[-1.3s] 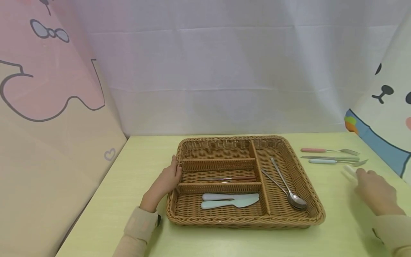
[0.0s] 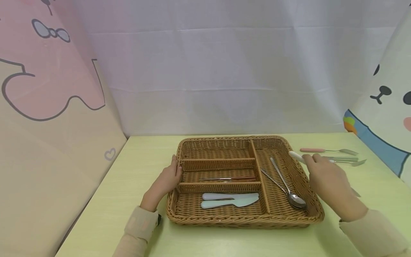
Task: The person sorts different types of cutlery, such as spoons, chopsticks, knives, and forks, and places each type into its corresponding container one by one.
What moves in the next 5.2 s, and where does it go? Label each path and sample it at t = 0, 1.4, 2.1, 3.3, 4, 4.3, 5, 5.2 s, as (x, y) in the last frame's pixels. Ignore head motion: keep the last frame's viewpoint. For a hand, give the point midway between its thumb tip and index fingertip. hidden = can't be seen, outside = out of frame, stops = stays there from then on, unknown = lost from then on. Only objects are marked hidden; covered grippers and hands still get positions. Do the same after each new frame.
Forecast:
white plastic knife: (324, 173) (267, 183) (246, 193) (231, 209) stops
right hand: (309, 168) (257, 187) (241, 202) (234, 217) (237, 205) (243, 193) (268, 165) (277, 159)

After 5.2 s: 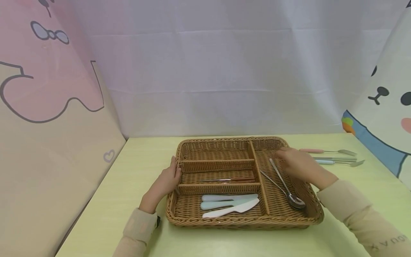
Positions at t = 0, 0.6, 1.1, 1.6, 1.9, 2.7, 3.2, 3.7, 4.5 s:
blue-handled fork: (336, 162) (336, 162) (336, 162) (335, 162) (336, 163) (341, 167) (337, 160) (322, 152) (284, 146)
right hand: (277, 160) (299, 155) (312, 156) (322, 160) (325, 163) (326, 164) (320, 156) (305, 149) (267, 144)

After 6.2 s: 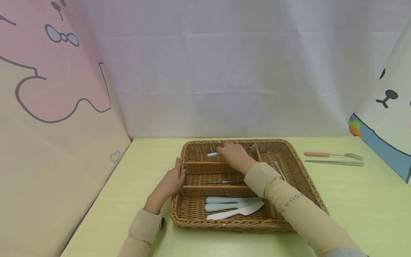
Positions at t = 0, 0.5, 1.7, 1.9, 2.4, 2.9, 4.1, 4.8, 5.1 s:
right hand: (220, 154) (216, 154) (221, 163) (221, 161) (227, 152) (245, 142) (309, 152) (324, 162) (324, 160)

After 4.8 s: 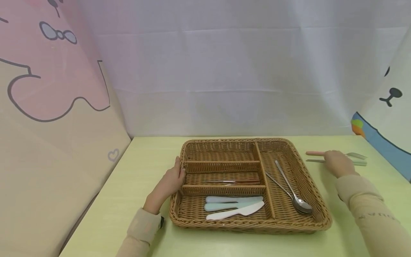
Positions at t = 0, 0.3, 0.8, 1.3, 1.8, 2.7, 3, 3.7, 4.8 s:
green-handled metal chopstick: (336, 162) (336, 162) (336, 161) (336, 162) (340, 168) (343, 166) (339, 161) (307, 147) (258, 157)
right hand: (326, 161) (326, 160) (327, 159) (327, 160) (326, 159) (329, 162) (325, 156) (299, 147) (247, 157)

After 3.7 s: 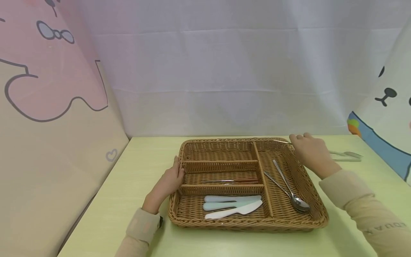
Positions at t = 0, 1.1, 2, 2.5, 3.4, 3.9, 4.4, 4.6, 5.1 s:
green-handled metal chopstick: (304, 146) (256, 156) (233, 168) (227, 176) stops
right hand: (296, 146) (245, 157) (225, 172) (223, 181) (228, 181) (234, 171) (250, 161) (262, 153) (291, 147)

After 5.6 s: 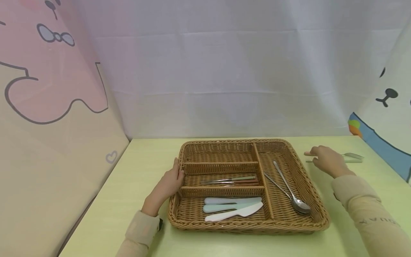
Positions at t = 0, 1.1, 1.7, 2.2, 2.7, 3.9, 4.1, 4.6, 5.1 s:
green-handled metal chopstick: (334, 161) (337, 166) (340, 170) (339, 167) (331, 158) (282, 156) (273, 156) (255, 163) (242, 167)
right hand: (312, 157) (319, 157) (313, 154) (319, 159) (311, 152) (264, 153) (256, 158) (241, 165) (231, 171)

